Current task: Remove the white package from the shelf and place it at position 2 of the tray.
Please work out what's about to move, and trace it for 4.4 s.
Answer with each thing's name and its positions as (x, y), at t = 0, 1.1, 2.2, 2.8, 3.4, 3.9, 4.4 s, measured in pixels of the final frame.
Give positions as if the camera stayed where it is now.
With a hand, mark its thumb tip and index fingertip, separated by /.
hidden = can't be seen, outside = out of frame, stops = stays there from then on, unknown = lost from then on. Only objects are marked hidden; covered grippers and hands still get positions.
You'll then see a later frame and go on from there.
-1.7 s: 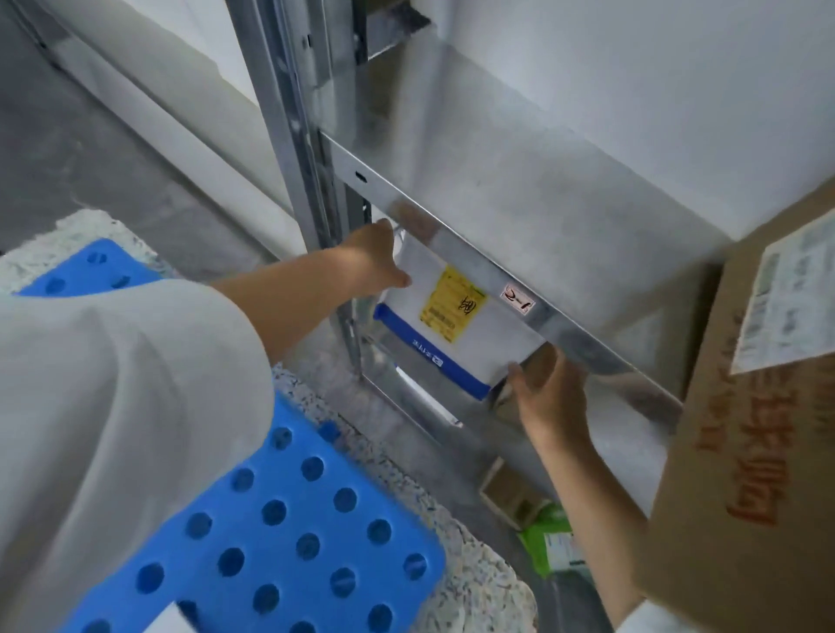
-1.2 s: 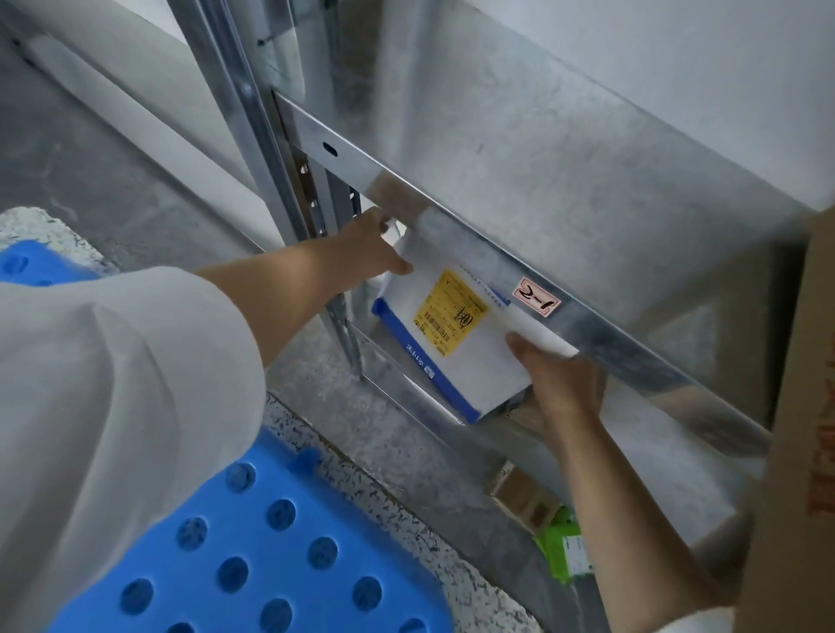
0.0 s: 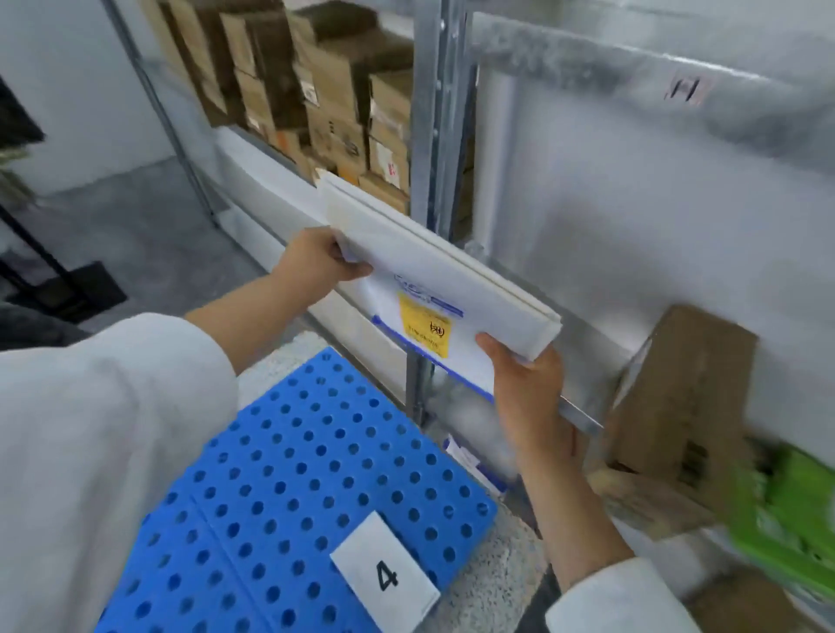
white mailers with blue stripe and yellow label: (433, 287) outside outside outside outside outside outside
left hand: (370, 273)/(351, 264) outside outside outside outside outside outside
right hand: (479, 333)/(493, 326) outside outside outside outside outside outside

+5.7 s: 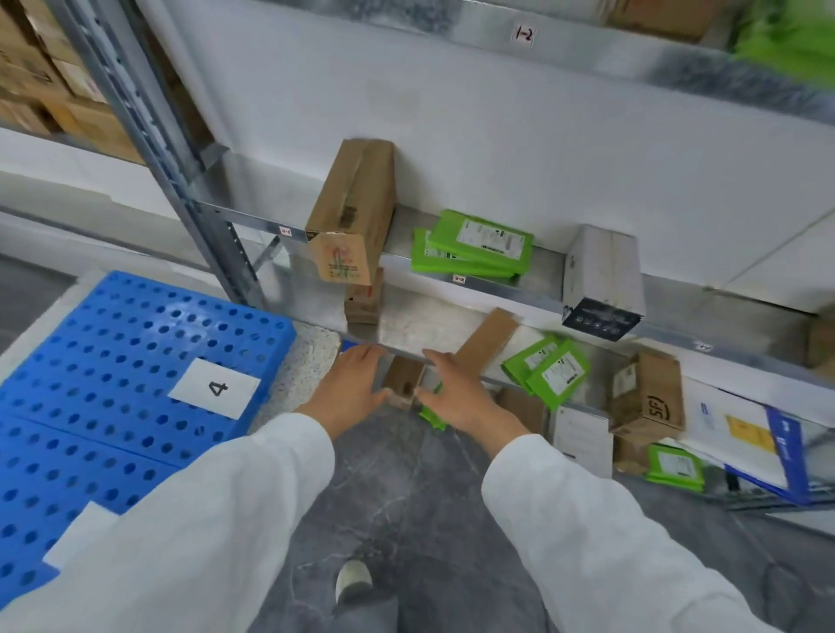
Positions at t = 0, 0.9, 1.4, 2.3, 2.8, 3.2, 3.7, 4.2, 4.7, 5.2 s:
white mailers with blue stripe and yellow label marked 陈: (740, 439) (740, 439) (740, 439) (740, 439) (740, 439) (740, 434) (746, 446) (780, 506) (815, 551) (823, 581)
left hand: (390, 388)/(382, 349) (574, 401)/(579, 355) outside outside (765, 459)/(759, 431) (730, 447)/(723, 424) (730, 433)/(729, 424) (772, 454)/(747, 458) (783, 508)/(773, 512) (775, 565)/(792, 580)
right hand: (414, 386)/(423, 348) (613, 415)/(630, 380) outside outside (806, 461)/(791, 465) (733, 451)/(724, 461) (762, 464)/(760, 471) outside/(826, 531) outside outside

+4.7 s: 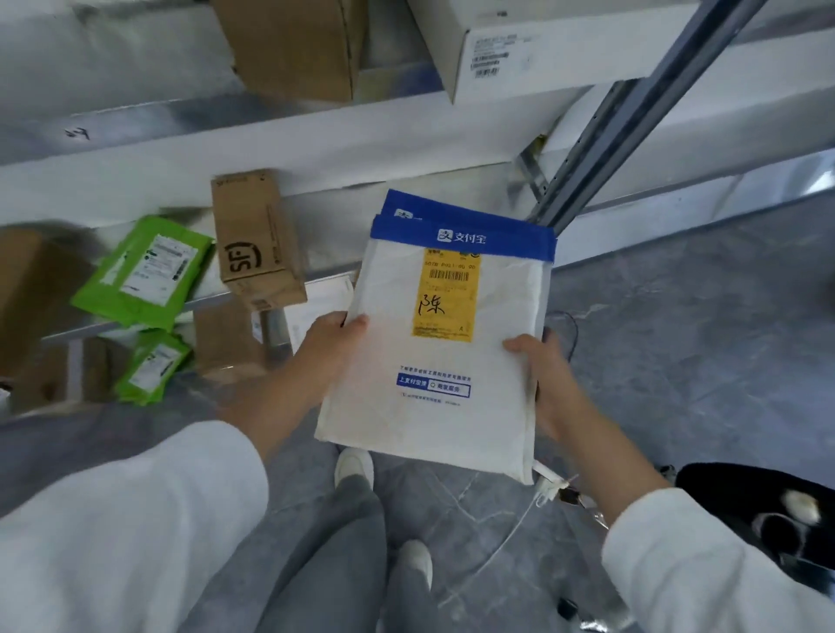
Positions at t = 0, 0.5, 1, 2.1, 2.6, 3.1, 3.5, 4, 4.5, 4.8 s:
white mailers with blue stripe and yellow label marked 陈: (441, 335) (240, 461) hidden hidden hidden hidden hidden hidden hidden hidden
left hand: (362, 315)/(367, 324) outside/(27, 574) unknown
right hand: (501, 345)/(520, 326) (316, 454)/(367, 350) unknown

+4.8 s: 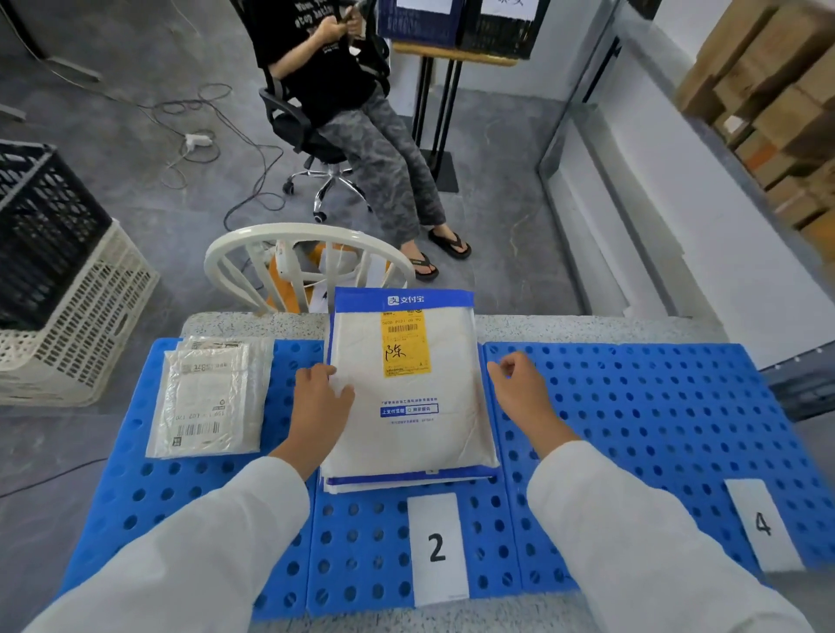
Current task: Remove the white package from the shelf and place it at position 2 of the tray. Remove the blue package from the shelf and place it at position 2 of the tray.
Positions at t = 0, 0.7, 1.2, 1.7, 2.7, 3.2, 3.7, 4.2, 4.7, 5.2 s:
blue mailers with white shipping label: hidden hidden hidden hidden (720, 544) (720, 544) (714, 533) (689, 541) (665, 549) (672, 565)
left hand: (348, 384)/(336, 370) (810, 547)/(806, 462) outside outside outside/(753, 607) (692, 560)/(694, 534) (699, 557)/(704, 531) (654, 515)/(634, 492) (656, 520)/(641, 520) (651, 527)/(644, 534)
right hand: (492, 362)/(499, 370) outside outside outside outside (713, 554)/(728, 551) (716, 534)/(731, 533) (716, 547)/(715, 547) (698, 542)/(693, 539) (693, 574)/(683, 564)

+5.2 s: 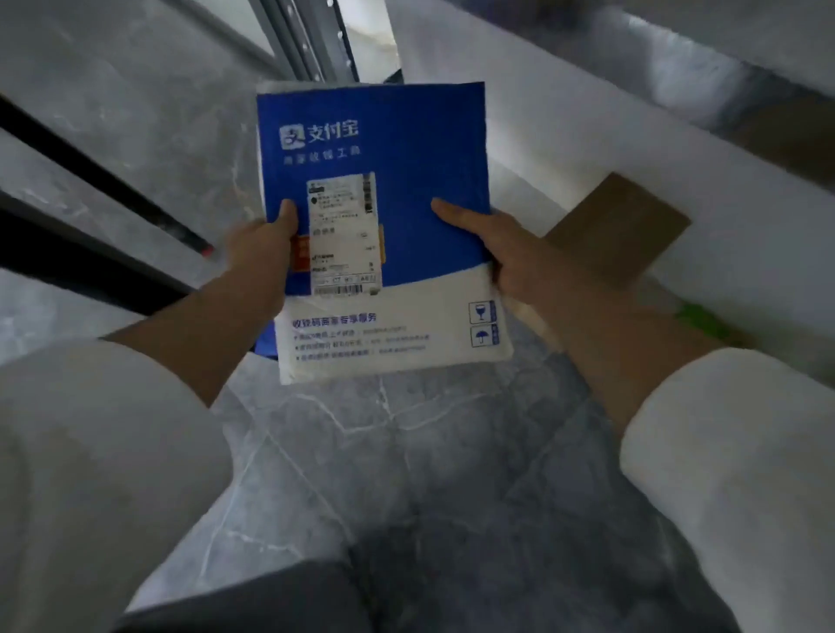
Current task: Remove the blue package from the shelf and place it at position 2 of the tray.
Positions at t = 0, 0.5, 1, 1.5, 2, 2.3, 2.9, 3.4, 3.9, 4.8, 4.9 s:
blue mailers with white shipping label: (382, 232) (468, 339) outside hidden hidden hidden hidden hidden hidden hidden hidden
left hand: (296, 200)/(299, 228) (282, 220)/(304, 294) unknown
right hand: (428, 210)/(430, 213) (577, 277)/(560, 289) unknown

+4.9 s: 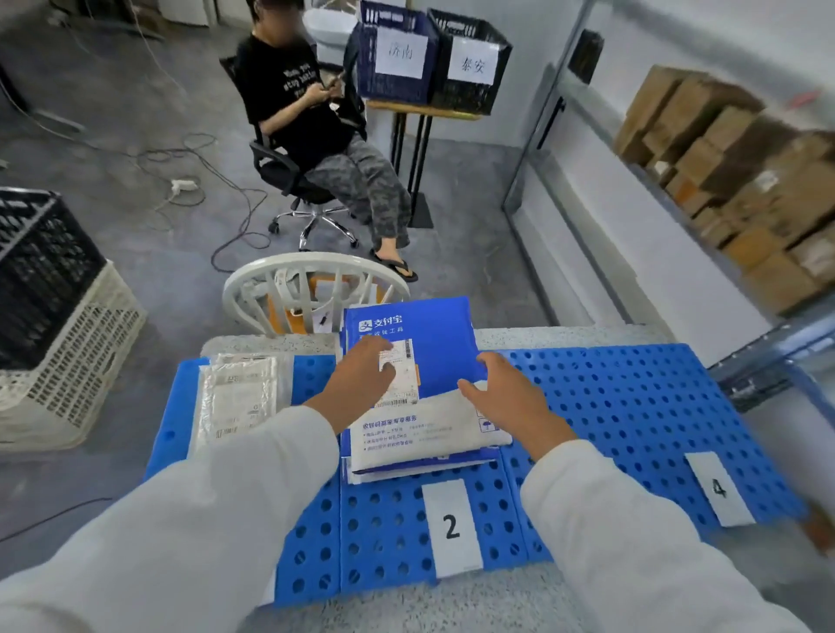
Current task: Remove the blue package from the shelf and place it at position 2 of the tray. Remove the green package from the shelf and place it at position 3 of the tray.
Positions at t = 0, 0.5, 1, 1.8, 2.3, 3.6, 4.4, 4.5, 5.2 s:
left hand: (387, 362)/(389, 344) (547, 358)/(556, 305) outside unknown
right hand: (461, 377)/(477, 354) (633, 403)/(665, 366) outside unknown

